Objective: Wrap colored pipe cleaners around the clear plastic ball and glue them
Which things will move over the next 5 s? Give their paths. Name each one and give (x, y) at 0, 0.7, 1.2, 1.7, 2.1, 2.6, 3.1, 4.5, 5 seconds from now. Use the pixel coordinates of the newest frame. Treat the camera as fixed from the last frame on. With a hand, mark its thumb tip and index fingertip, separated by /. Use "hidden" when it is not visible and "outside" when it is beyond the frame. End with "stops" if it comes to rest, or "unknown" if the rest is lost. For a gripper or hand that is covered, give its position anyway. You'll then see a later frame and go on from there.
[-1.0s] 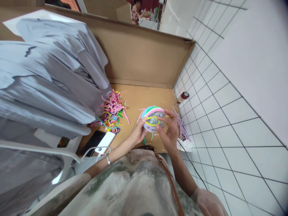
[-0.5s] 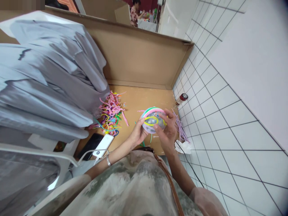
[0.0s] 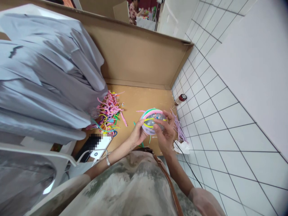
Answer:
left hand: (146, 120)/(150, 119) (147, 121)/(153, 112) (144, 119)/(154, 113) (150, 123)/(154, 110) (148, 122)/(154, 110) (149, 120)/(151, 110) (150, 117)/(152, 111) (152, 119)/(153, 112) (148, 117)/(154, 112)
right hand: (155, 125)/(153, 122) (152, 130)/(164, 113) (161, 126)/(169, 113) (160, 127)/(168, 114) (157, 125)/(166, 113) (149, 128)/(165, 116) (156, 126)/(164, 114) (154, 127)/(166, 115) (156, 125)/(168, 114)

